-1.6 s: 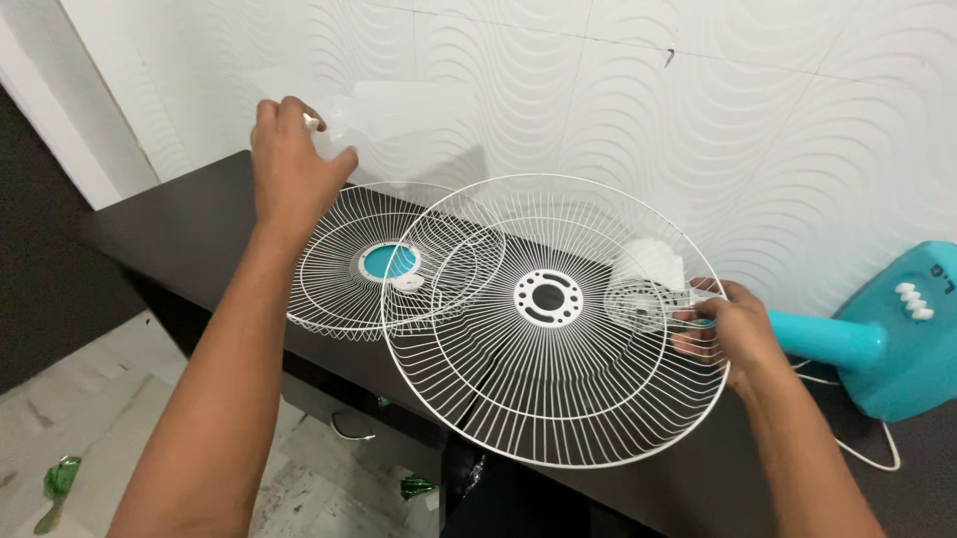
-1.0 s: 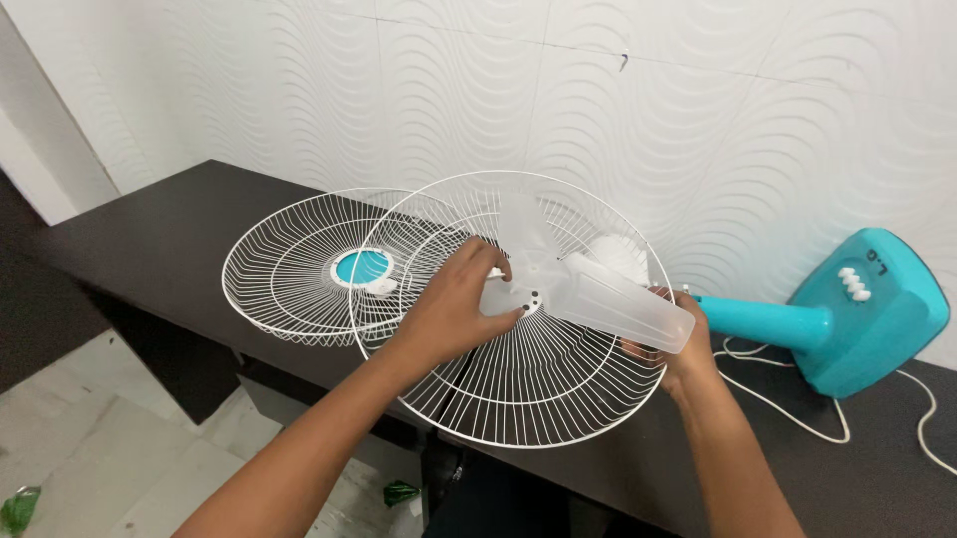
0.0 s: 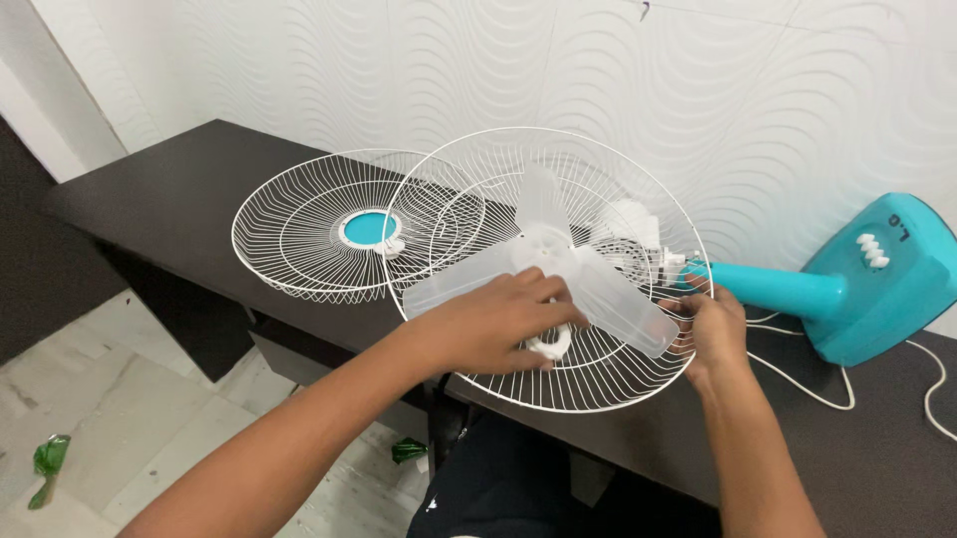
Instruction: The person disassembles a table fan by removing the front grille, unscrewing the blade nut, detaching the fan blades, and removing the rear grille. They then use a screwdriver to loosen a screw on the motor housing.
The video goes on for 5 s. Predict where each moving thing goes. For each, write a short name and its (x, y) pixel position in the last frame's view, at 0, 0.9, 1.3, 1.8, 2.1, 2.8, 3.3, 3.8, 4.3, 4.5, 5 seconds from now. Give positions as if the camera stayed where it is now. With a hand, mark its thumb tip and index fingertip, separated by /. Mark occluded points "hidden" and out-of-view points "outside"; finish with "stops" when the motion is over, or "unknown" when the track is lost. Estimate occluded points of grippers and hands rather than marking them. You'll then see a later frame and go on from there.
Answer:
white wire rear fan grille: (547, 266) (539, 258) (538, 262) (492, 252) (431, 226) (346, 217) stops
translucent three-blade fan propeller: (544, 251) (534, 244) (529, 246) (487, 238) (434, 218) (355, 210) stops
white plastic ring nut: (549, 342) (537, 359) (538, 356) (496, 348) (435, 312) (321, 264) (336, 276) stops
white round blade cap nut: (390, 247) (389, 243) (373, 221) (420, 201) (369, 194) (272, 195) (279, 209) stops
teal fan body with white motor: (790, 291) (790, 291) (790, 291) (790, 291) (790, 291) (790, 291) (790, 291) (790, 291) (764, 291) (778, 303) (787, 299)
left hand: (547, 372)/(582, 327) (378, 263)/(374, 250) (371, 222)/(361, 215) (417, 217)/(420, 211) (402, 243)/(392, 219) (314, 285)/(326, 268) (320, 287)/(351, 263) (565, 320)/(578, 254) (625, 293)/(602, 223) (621, 274)/(590, 218) (620, 324)/(603, 219)
right hand: (688, 302)/(689, 277) (681, 288)/(680, 265) (672, 283)/(670, 257) (635, 263)/(633, 239) (576, 242)/(577, 225) (467, 219)/(470, 223) (589, 277)/(596, 259) (688, 322)/(694, 312) (686, 304)/(678, 311) (692, 293)/(675, 285) (707, 289)/(678, 284)

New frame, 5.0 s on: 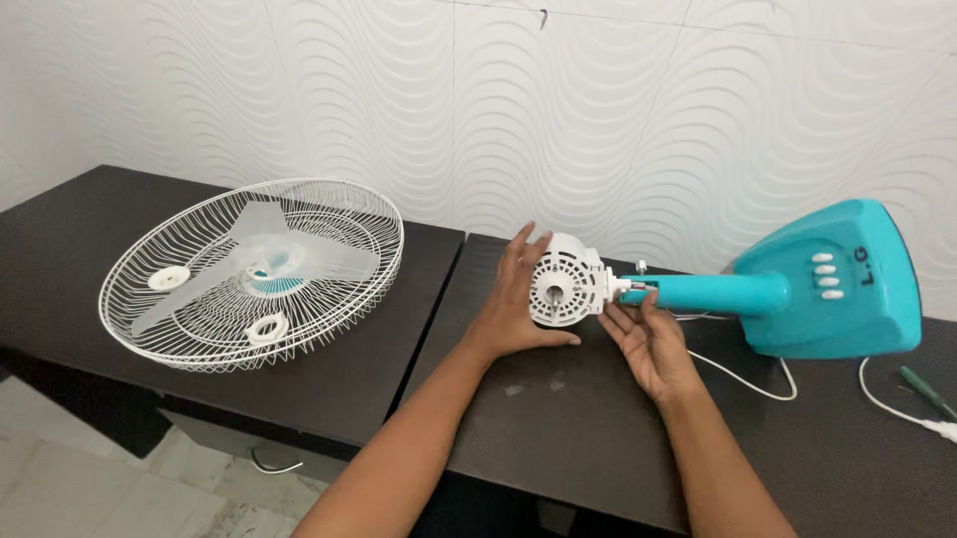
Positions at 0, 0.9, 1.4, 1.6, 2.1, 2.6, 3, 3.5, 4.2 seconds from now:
left hand: (573, 339)/(543, 235) (580, 337)/(553, 253) (582, 340)/(555, 257) (581, 341)/(551, 257) (581, 335)/(559, 251) stops
right hand: (653, 291)/(625, 287) (682, 294)/(636, 290) (687, 294)/(655, 297) (679, 299)/(644, 317) (645, 269)/(628, 270) (634, 281)/(631, 281) (632, 288)/(629, 283) (651, 296)/(627, 291) (641, 283)/(631, 287)

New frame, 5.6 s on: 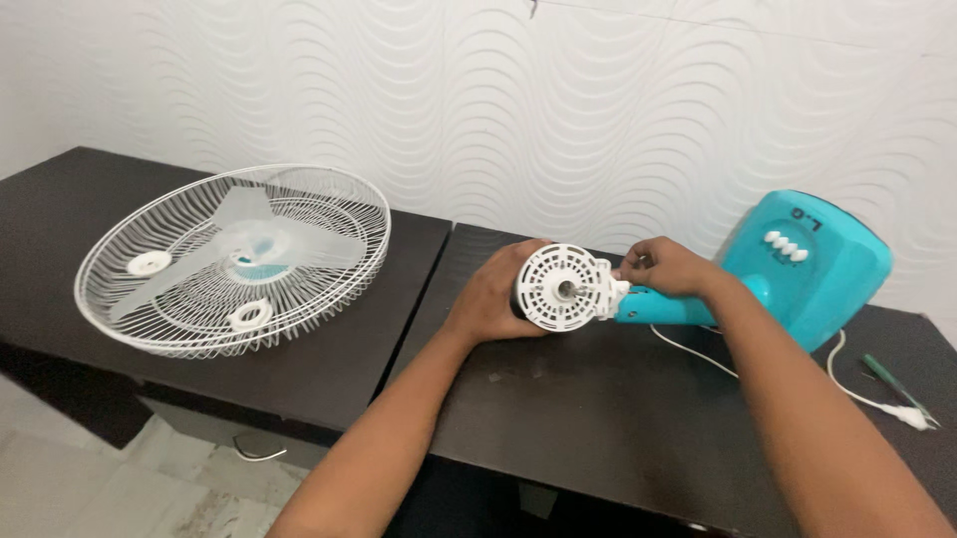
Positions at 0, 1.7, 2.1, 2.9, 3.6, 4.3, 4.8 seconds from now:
green screwdriver: (894, 386) hidden (822, 369) (623, 343) (625, 341) (626, 348) (623, 350)
left hand: (554, 322)/(549, 244) (562, 327)/(555, 240) (563, 327)/(554, 238) (572, 329)/(565, 252) (572, 333)/(567, 254) (571, 339)/(570, 262) (573, 338)/(570, 262)

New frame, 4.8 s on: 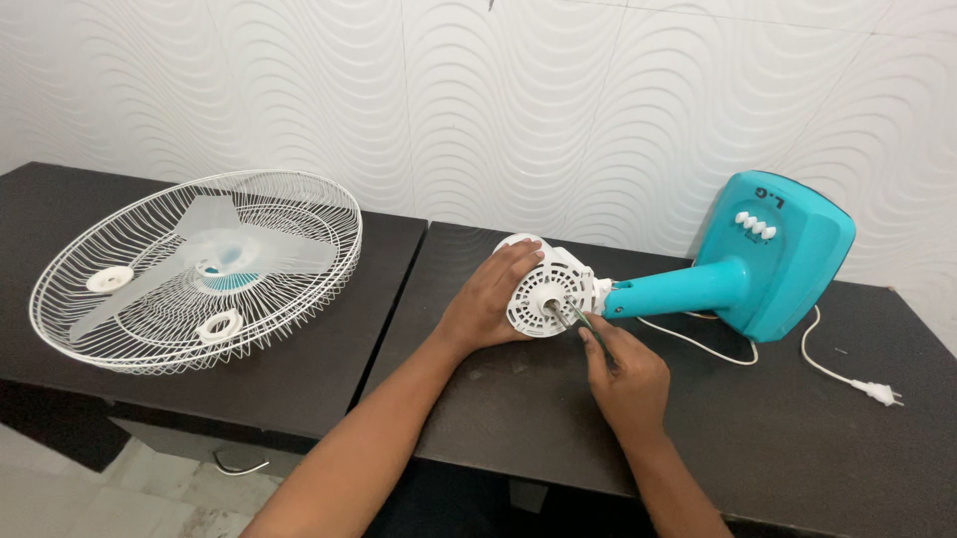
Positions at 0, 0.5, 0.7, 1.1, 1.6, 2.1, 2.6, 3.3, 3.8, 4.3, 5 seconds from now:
green screwdriver: (597, 338) (602, 336) (602, 336) (602, 329) (592, 296) (584, 289) (579, 311) (586, 332) (581, 328) (577, 334) (595, 331)
right hand: (585, 332)/(590, 316) (592, 330)/(594, 326) (592, 327)/(592, 324) (590, 322)/(593, 311) (584, 297)/(591, 292) (603, 299)/(588, 288) (582, 313)/(589, 312) (576, 328)/(579, 311) (584, 337)/(573, 316) (568, 328)/(575, 319) (584, 323)/(591, 315)

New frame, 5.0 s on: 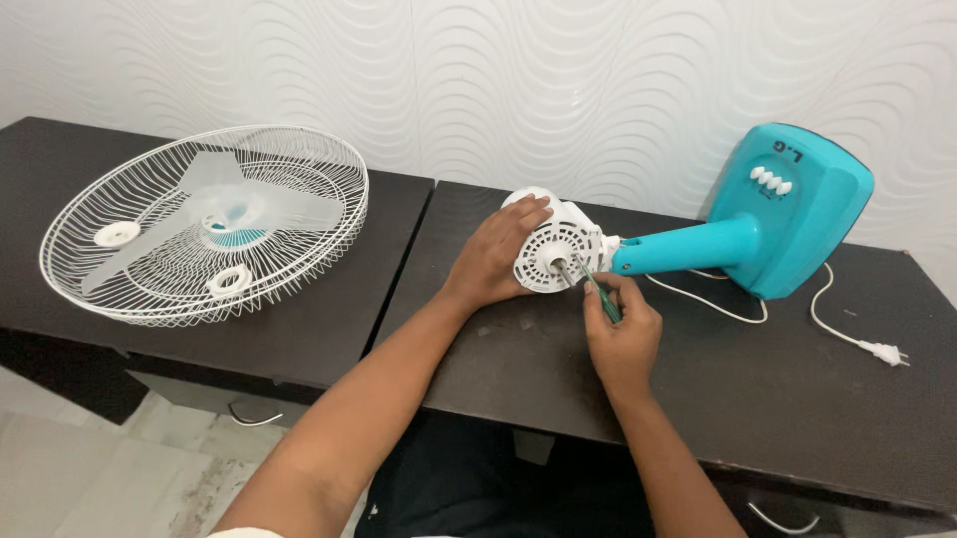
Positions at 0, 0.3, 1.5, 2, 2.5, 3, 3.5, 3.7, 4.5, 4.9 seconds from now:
green screwdriver: (601, 293) (604, 288) (601, 291) (600, 290) (600, 292) (603, 293) (597, 286) (589, 302) (616, 313) (610, 310)
right hand: (590, 285)/(598, 277) (592, 282)/(600, 270) (595, 291)/(598, 274) (596, 287)/(600, 276) (593, 292)/(598, 274) (598, 286)/(601, 281) (611, 296)/(601, 272) (598, 314)/(599, 290) (607, 306)/(605, 303) (605, 305)/(600, 300)

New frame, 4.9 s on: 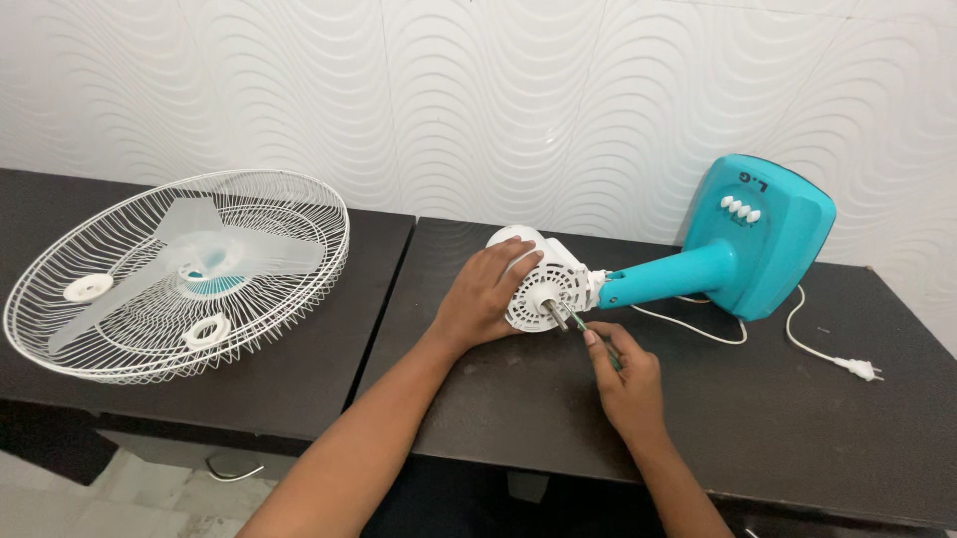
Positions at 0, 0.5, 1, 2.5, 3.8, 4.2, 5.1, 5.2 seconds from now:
green screwdriver: (595, 339) (594, 337) (594, 333) (596, 326) (596, 326) (596, 329) (576, 311) (581, 303)
right hand: (590, 335)/(585, 330) (586, 330)/(578, 328) (589, 328)/(580, 326) (591, 316)/(583, 324) (590, 317)/(586, 323) (589, 317)/(584, 323) (578, 317)/(588, 313) (587, 319)/(589, 310)

